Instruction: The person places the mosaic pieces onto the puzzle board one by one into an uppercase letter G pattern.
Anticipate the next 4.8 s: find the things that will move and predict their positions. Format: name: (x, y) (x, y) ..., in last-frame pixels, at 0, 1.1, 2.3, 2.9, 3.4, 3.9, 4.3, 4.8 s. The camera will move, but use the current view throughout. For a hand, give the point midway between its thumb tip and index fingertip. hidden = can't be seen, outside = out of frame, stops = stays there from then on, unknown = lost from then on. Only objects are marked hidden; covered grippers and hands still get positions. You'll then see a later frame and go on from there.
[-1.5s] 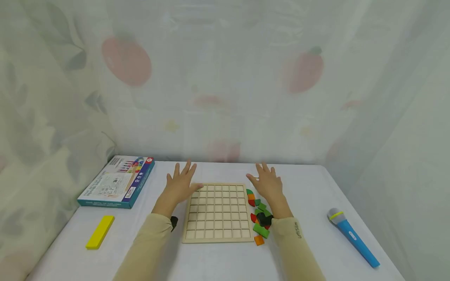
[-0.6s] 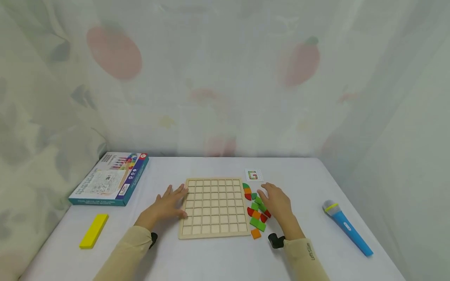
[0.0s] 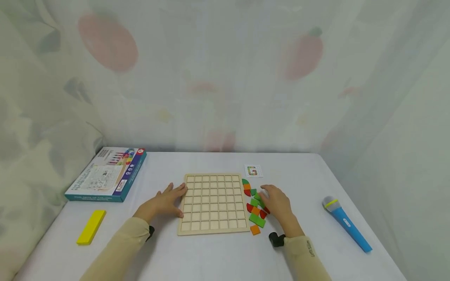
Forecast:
dark green quarter-circle tile: (254, 192) (253, 191) (256, 189) (257, 189) (258, 188) (259, 188) (259, 188) (250, 178)
right hand: (256, 192) (248, 192) (251, 191) (253, 191) (255, 190) (255, 189) (255, 190) (246, 182)

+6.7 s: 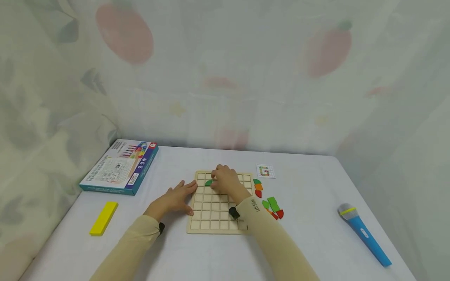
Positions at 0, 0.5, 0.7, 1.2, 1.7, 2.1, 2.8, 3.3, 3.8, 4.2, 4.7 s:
light green square tile: (271, 201) (271, 201) (271, 201) (271, 201) (271, 200) (271, 200) (271, 191) (236, 179) (219, 181) stops
right hand: (206, 183) (216, 178) (233, 174) (268, 193) (267, 201) (267, 201) (266, 194) (231, 181) (214, 184) stops

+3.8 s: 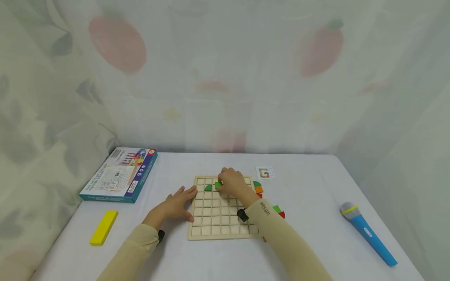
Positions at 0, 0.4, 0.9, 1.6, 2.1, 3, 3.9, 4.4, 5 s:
orange square tile: (259, 190) (259, 190) (259, 190) (258, 190) (258, 190) (259, 190) (256, 184) (227, 182) (225, 186)
right hand: (214, 188) (213, 188) (212, 189) (240, 180) (254, 191) (255, 192) (252, 187) (223, 185) (221, 188)

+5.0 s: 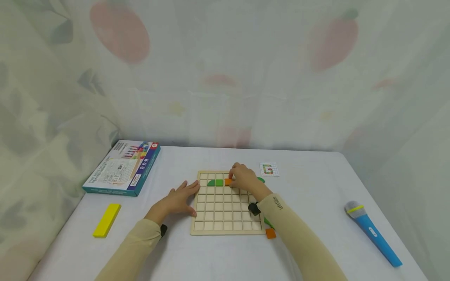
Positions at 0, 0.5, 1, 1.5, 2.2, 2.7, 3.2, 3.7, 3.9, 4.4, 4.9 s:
dark green quarter-circle tile: (261, 180) (261, 180) (260, 180) (260, 180) (261, 180) (249, 174) (235, 181) stops
right hand: (224, 184) (223, 184) (234, 177) (256, 181) (256, 183) (243, 178) (230, 184) (229, 184) (229, 185) (238, 180) (265, 189)

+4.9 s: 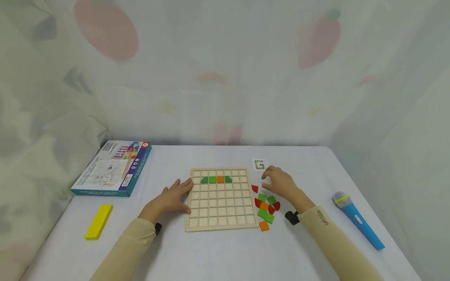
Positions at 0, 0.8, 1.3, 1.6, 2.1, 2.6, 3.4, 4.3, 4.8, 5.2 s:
light green square tile: (271, 200) (272, 199) (271, 195) (261, 184) (209, 183) (205, 185) stops
right hand: (257, 185) (266, 204) (264, 198) (255, 188) (204, 185) (199, 187) (200, 182) (262, 182) (261, 197) (260, 208)

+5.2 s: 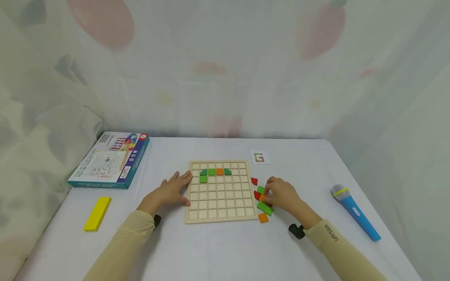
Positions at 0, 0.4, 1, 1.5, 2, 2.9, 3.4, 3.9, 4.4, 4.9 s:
orange square tile: (263, 197) (263, 197) (265, 195) (222, 183) (206, 187) stops
right hand: (259, 201) (260, 201) (260, 198) (217, 186) (201, 189) (197, 189) (199, 187) (243, 178) (272, 184) (267, 192)

